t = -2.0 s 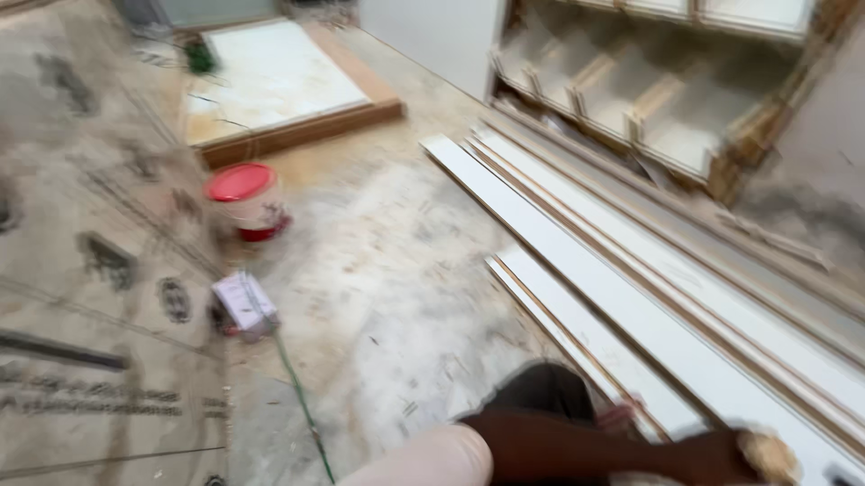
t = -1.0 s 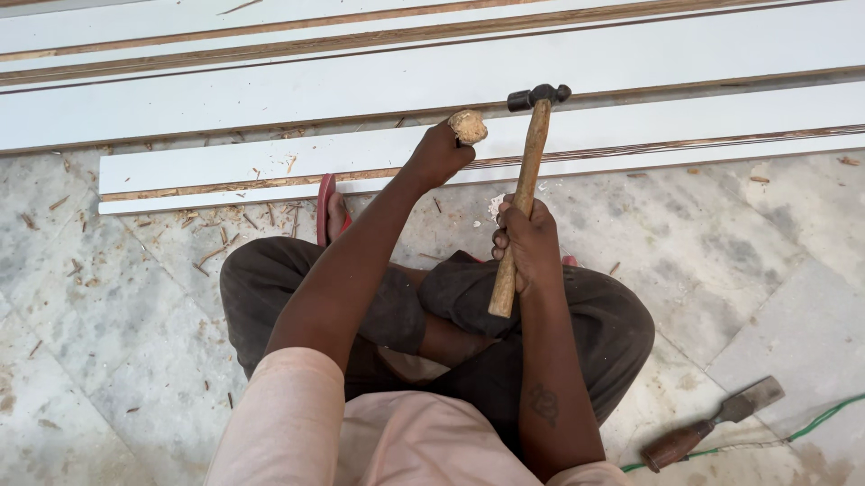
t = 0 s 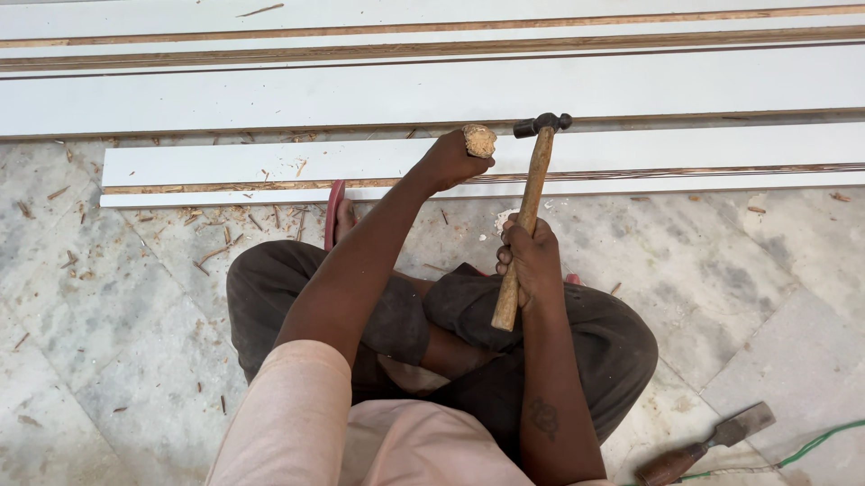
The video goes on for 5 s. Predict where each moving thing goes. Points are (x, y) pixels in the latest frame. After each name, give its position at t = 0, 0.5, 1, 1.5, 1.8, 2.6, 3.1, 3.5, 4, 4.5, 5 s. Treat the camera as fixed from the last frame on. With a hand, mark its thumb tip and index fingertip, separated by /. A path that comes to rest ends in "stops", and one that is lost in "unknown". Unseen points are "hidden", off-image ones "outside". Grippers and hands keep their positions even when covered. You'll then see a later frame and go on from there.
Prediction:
ball-peen hammer with wooden handle: (531, 203) (530, 204) (537, 199) (527, 204) (782, 250) (537, 219) (547, 227) (636, 222) (534, 245) (539, 245) (527, 250)
chisel with frayed wooden handle: (474, 147) (474, 144) (481, 146) (487, 144) (486, 145) (496, 153) (505, 153) (512, 158) (506, 166) (503, 173) (486, 180)
left hand: (493, 164)/(483, 155) (494, 159)/(485, 154) (497, 160)/(493, 143) (494, 160)/(488, 151) (494, 160)/(488, 152) (503, 170)/(498, 157) (513, 170)/(506, 158) (514, 176)/(509, 160) (507, 187)/(506, 169) (494, 191)/(503, 177) (474, 196)/(482, 182)
right hand: (507, 225)/(509, 220) (505, 227)/(509, 222) (513, 228)/(516, 220) (512, 249)/(519, 242) (626, 232)/(643, 211) (512, 250)/(528, 254) (516, 259)/(519, 258) (563, 248)/(566, 248) (547, 258)/(551, 260) (513, 267)/(517, 271) (508, 270)/(510, 274)

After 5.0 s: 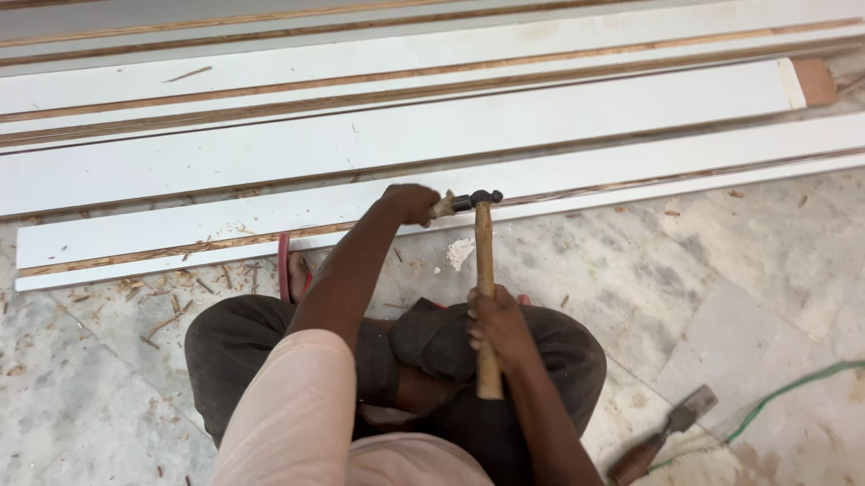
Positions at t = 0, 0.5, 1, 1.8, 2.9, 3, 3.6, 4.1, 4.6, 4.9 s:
ball-peen hammer with wooden handle: (485, 274) (541, 249) (527, 245) (521, 245) (517, 244) (517, 244) (528, 212) (499, 227) (498, 255) (511, 243)
chisel with frayed wooden handle: (435, 209) (431, 173) (416, 183) (408, 187) (406, 193) (405, 193) (411, 194) (423, 190) (442, 198) (443, 195)
left hand: (426, 226)/(431, 212) (438, 191)/(429, 181) (426, 198)/(421, 189) (418, 204)/(417, 197) (419, 208)/(417, 200) (418, 207)/(417, 200) (421, 209)/(414, 203) (429, 205)/(421, 195) (434, 209)/(438, 198) (433, 209)/(437, 200)
right hand: (470, 296)/(472, 299) (517, 275)/(518, 271) (501, 274)/(505, 273) (498, 277)/(503, 275) (496, 276)/(500, 273) (496, 276)/(500, 274) (496, 288)/(506, 281) (481, 276)/(488, 267) (486, 284)/(490, 283) (485, 275)/(490, 274)

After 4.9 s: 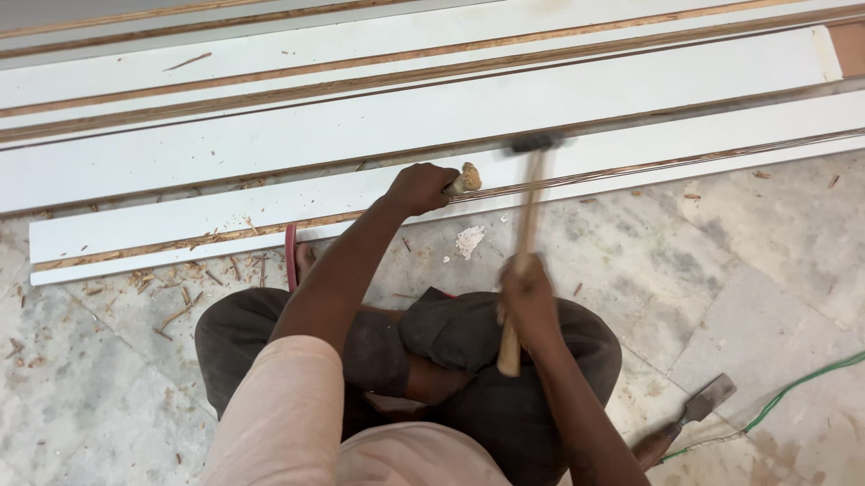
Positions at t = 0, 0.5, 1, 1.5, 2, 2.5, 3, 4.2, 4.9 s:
ball-peen hammer with wooden handle: (526, 236) (517, 252) (557, 233) (577, 222) (536, 240) (528, 245) (588, 224) (528, 241) (571, 226)
chisel with frayed wooden handle: (456, 185) (454, 192) (455, 191) (448, 189) (407, 179) (445, 182) (447, 182) (422, 182) (430, 184)
left hand: (445, 199)/(449, 190) (445, 203)/(447, 193) (442, 204)/(445, 197) (435, 202)/(439, 196) (407, 196)/(405, 181) (438, 197)/(441, 184) (438, 197)/(441, 184) (414, 193)/(416, 185) (422, 199)/(425, 186)
right hand: (498, 269)/(504, 268) (503, 280)/(505, 278) (539, 264)/(540, 260) (532, 259)/(536, 258) (509, 268)/(511, 266) (505, 271)/(507, 270) (534, 267)/(540, 264) (506, 273)/(508, 266) (519, 261)/(526, 259)

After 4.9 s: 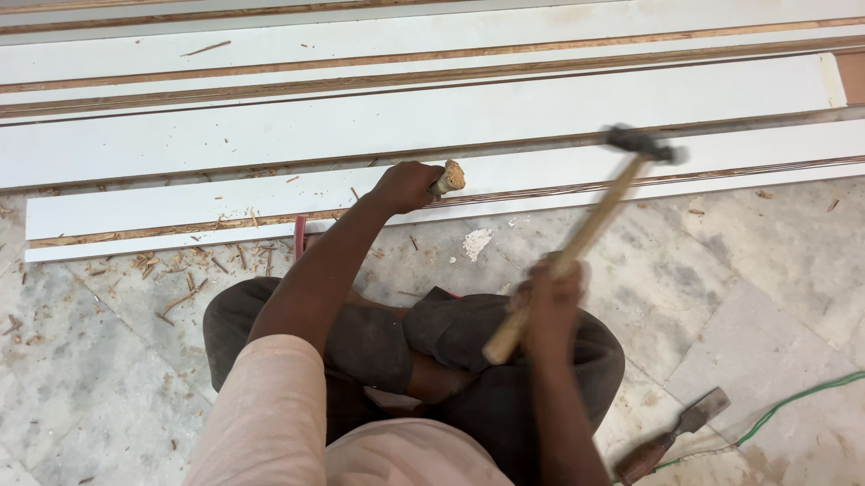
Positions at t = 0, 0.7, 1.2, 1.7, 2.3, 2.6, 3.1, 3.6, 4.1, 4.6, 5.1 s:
ball-peen hammer with wooden handle: (588, 232) (515, 258) (493, 275) (551, 251) (479, 272) (536, 242) (548, 240) (546, 242) (573, 226) (572, 225) (508, 238)
chisel with frayed wooden handle: (443, 184) (443, 186) (416, 208) (438, 186) (426, 206) (402, 189) (444, 181) (423, 180) stops
left hand: (434, 198)/(438, 185) (437, 200)/(437, 190) (408, 210)/(408, 206) (435, 199)/(430, 190) (411, 205)/(416, 205) (393, 200)/(395, 194) (441, 195)/(442, 180) (422, 195)/(420, 181) stops
right hand: (534, 265)/(541, 263) (496, 287)/(499, 286) (481, 292)/(482, 293) (529, 274)/(531, 273) (464, 298)/(469, 297) (514, 272)/(516, 266) (527, 274)/(527, 267) (525, 275)/(525, 268) (543, 271)/(545, 260) (544, 271)/(546, 260) (494, 275)/(498, 268)

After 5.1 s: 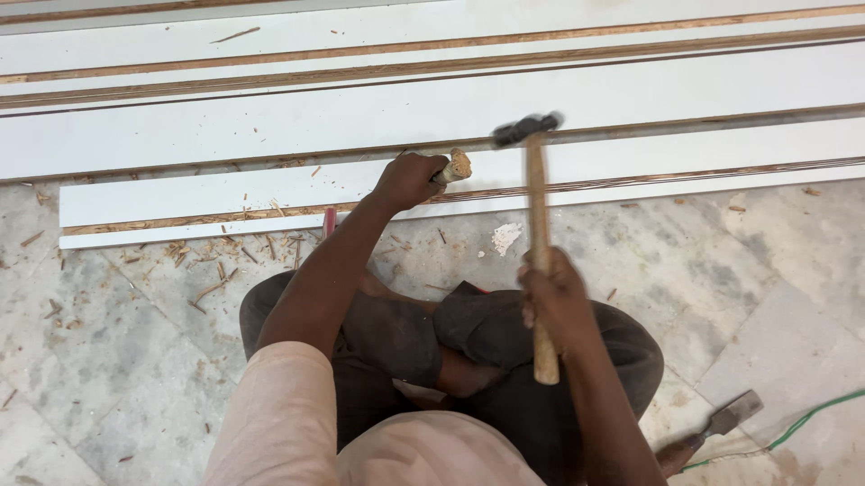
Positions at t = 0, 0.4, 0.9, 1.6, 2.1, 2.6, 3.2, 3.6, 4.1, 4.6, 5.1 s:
ball-peen hammer with wooden handle: (539, 232) (515, 245) (528, 243) (539, 218) (548, 216) (519, 230) (528, 236) stops
chisel with frayed wooden handle: (447, 173) (448, 173) (432, 182) (434, 163) (441, 170) (434, 165) (462, 157) (470, 163) stops
left hand: (443, 186)/(445, 172) (440, 185)/(443, 175) (420, 189)/(425, 183) (433, 180)/(430, 159) (434, 183)/(440, 153) (429, 181)/(430, 150) (471, 174)/(463, 162) (475, 181)/(463, 170) stops
right hand: (523, 270)/(527, 262) (499, 276)/(503, 272) (506, 274)/(510, 271) (518, 250)/(519, 244) (529, 248)/(529, 243) (507, 266)/(506, 259) stops

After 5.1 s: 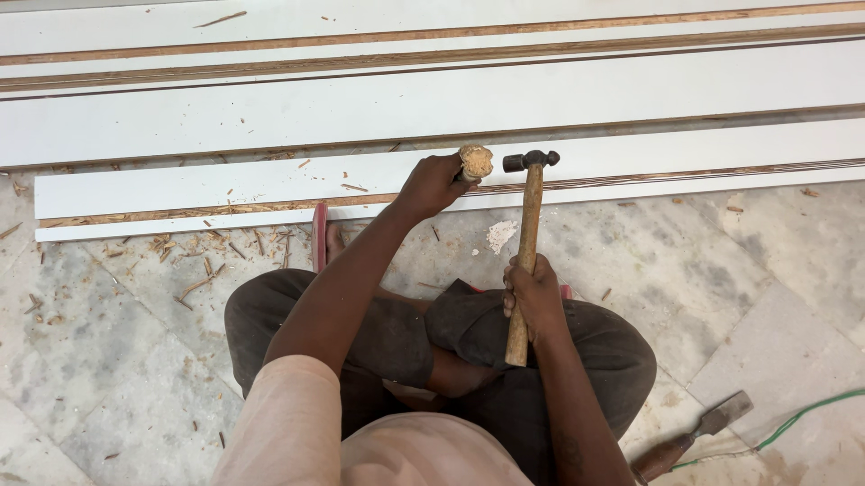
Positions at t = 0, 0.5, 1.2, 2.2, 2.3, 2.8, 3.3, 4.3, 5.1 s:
ball-peen hammer with wooden handle: (528, 243) (697, 203) (546, 249) (580, 254) (635, 239) (553, 253) (547, 251) (578, 215) (627, 200)
chisel with frayed wooden handle: (469, 170) (470, 168) (488, 169) (498, 175) (497, 174) (441, 167) (471, 149) (459, 142) (466, 148)
left hand: (477, 185)/(465, 175) (477, 182)/(463, 177) (483, 185)/(481, 171) (483, 187)/(484, 181) (478, 187)/(479, 181) (430, 180)/(431, 173) (473, 169)/(467, 154) (468, 161)/(461, 146) (473, 166)/(466, 151)
right hand: (509, 270)/(511, 264) (594, 298)/(605, 290) (518, 288)/(525, 286) (554, 278)/(558, 280) (594, 273)/(595, 271) (528, 277)/(528, 277) (523, 276)/(525, 276) (541, 266)/(546, 258) (567, 263)/(576, 257)

